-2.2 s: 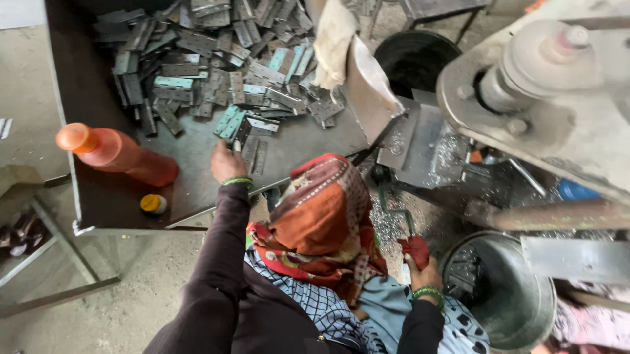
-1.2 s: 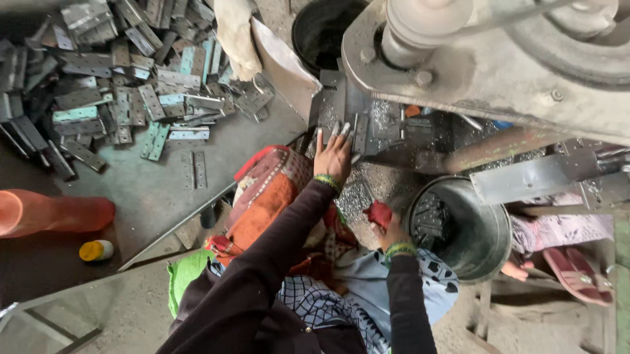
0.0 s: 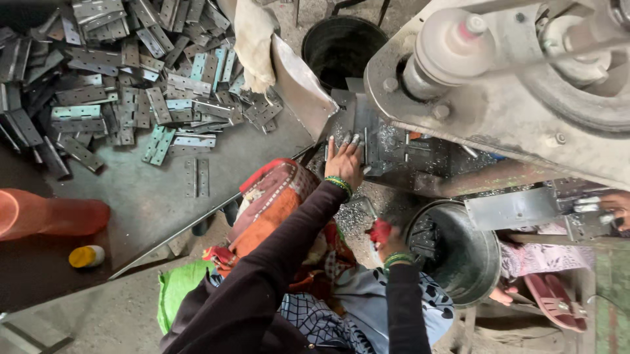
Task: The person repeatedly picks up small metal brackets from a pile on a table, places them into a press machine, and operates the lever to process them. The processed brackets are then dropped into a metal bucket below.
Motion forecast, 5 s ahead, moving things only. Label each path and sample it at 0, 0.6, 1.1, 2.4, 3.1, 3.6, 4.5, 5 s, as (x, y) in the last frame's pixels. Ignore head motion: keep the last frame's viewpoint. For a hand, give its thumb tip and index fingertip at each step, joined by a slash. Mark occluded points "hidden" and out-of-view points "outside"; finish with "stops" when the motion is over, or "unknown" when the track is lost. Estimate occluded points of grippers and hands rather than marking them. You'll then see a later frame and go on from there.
small stack of metal hinges: (360, 147) (359, 143) (360, 135) (361, 126) (360, 121) (358, 116) (353, 114) (356, 156)
left hand: (363, 168)/(360, 141) (355, 163)/(359, 140) (359, 153)/(362, 133) (359, 139)/(363, 122) (357, 136)/(363, 119) (357, 136)/(362, 120) (356, 138)/(362, 120) (357, 179)/(359, 157)
right hand: (379, 243)/(396, 221) (379, 240)/(389, 221) (371, 232)/(389, 218) (382, 238)/(395, 218) (383, 246)/(394, 219) (385, 238)/(397, 217) (371, 246)/(381, 219) (375, 237)/(391, 216)

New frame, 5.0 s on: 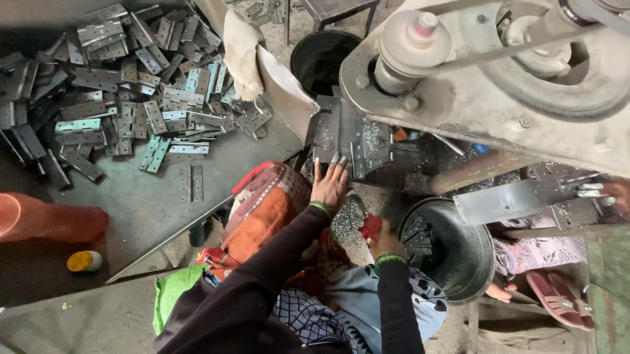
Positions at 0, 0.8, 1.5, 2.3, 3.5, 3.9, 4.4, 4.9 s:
small stack of metal hinges: (345, 161) (349, 153) (345, 142) (354, 157) (347, 158) (346, 153) (347, 148) (351, 140)
left hand: (348, 183)/(349, 162) (359, 175)/(358, 149) (351, 158)/(354, 135) (349, 176)/(349, 151) (346, 174)/(342, 148) (348, 171)/(344, 149) (353, 166)/(348, 144) (350, 161)/(353, 136)
right hand: (371, 240)/(385, 220) (363, 241)/(378, 218) (371, 240)/(386, 222) (373, 233)/(390, 215) (364, 242)/(373, 229) (365, 248)/(379, 229) (368, 242)/(379, 224) (372, 247)/(382, 225)

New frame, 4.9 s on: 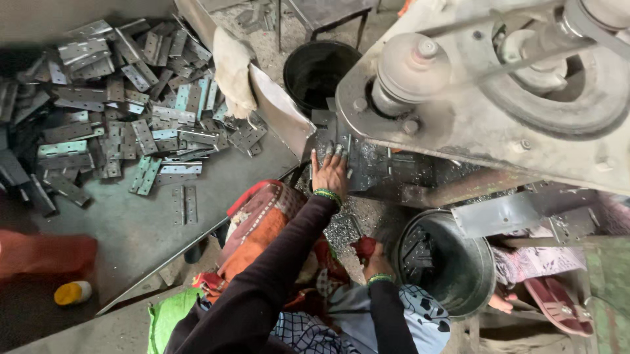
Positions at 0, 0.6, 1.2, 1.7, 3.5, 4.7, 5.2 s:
lever with red cloth-wrapped handle: (364, 248) (364, 246) (363, 249) (364, 242) (364, 234) (368, 240) (372, 233)
flat grey metal hinge: (184, 205) (184, 205) (184, 205) (184, 205) (314, 163) (341, 161) (342, 160)
left hand: (344, 174)/(346, 148) (344, 160)/(346, 142) (339, 160)/(344, 140) (352, 171)/(347, 150) (347, 176)/(333, 155) (340, 178)/(342, 158) (350, 171)/(343, 152)
right hand: (368, 260)/(378, 236) (359, 253)/(375, 234) (358, 254)/(373, 233) (358, 249)/(374, 227) (351, 235)/(366, 216) (364, 248)/(380, 229) (370, 246)/(384, 229)

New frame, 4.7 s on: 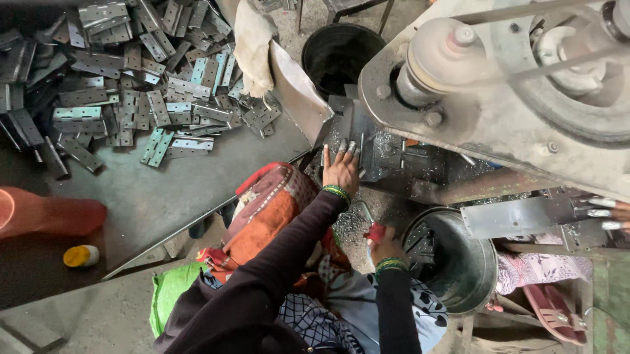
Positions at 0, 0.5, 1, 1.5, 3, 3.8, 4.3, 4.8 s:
flat grey metal hinge: (356, 150) (358, 149) (358, 139) (358, 132) (359, 157) (355, 150) (355, 149) (358, 141)
left hand: (353, 167)/(357, 147) (364, 162)/(359, 141) (354, 153)/(359, 134) (351, 147)/(360, 123) (374, 182)/(373, 162) (357, 170)/(355, 147) (358, 165)/(357, 145) (357, 159)/(358, 142)

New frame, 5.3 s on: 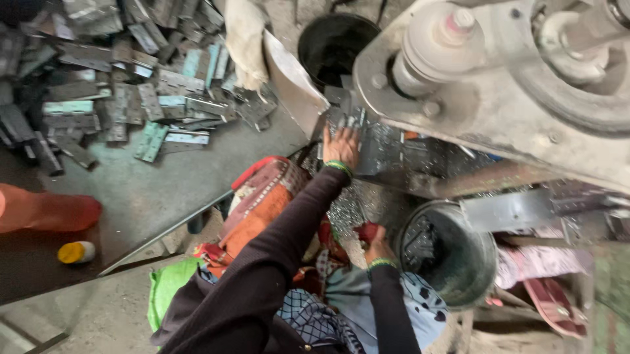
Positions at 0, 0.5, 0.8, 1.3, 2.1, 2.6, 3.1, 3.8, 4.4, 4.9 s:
lever with red cloth-wrapped handle: (367, 232) (366, 232) (373, 228) (370, 228) (370, 228) (367, 227) (377, 220) stops
dark steel hinges: (256, 110) (256, 110) (256, 110) (256, 110) (231, 131) (330, 138) (352, 143) stops
left hand: (354, 141)/(359, 119) (358, 133)/(362, 113) (352, 148)/(355, 138) (314, 135)/(312, 130) (238, 137)/(228, 130) (325, 158)/(333, 146) (362, 158)/(351, 137) (353, 165)/(353, 148) (358, 164)/(355, 145) (352, 161)/(352, 147)
right hand: (361, 242)/(376, 223) (367, 238)/(379, 216) (370, 237)/(386, 217) (363, 237)/(380, 218) (365, 238)/(381, 219) (362, 236)/(379, 219) (369, 230)/(383, 217) stops

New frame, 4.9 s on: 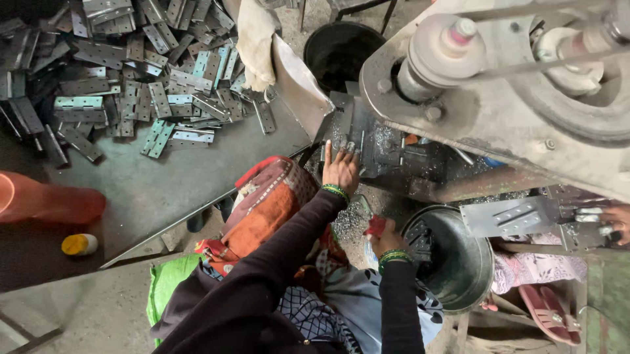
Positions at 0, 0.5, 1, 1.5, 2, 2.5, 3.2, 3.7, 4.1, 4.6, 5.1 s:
lever with red cloth-wrapped handle: (376, 226) (371, 234) (366, 235) (367, 235) (366, 238) (371, 230) (365, 229) (373, 229) (376, 226) (370, 233) (366, 234)
dark steel hinges: (355, 148) (355, 145) (358, 137) (359, 129) (356, 122) (355, 163) (364, 153) (356, 146) (355, 147) (355, 145) (357, 137)
left hand: (354, 165)/(354, 152) (355, 162)/(356, 147) (355, 158)/(358, 140) (363, 143)/(361, 123) (360, 131)/(359, 117) (352, 186)/(356, 163) (371, 177)/(372, 164) (368, 161)/(356, 139) (357, 166)/(352, 152) (354, 162)/(356, 147) (352, 156)/(356, 142)
right hand: (370, 238)/(387, 221) (369, 239)/(385, 222) (364, 245)/(380, 224) (361, 243)/(377, 225) (362, 249)/(377, 228) (368, 241)/(385, 222) (361, 241)/(379, 220) (372, 243)/(386, 221) (372, 239)/(387, 219) (368, 238)/(384, 221) (363, 248)/(378, 227)

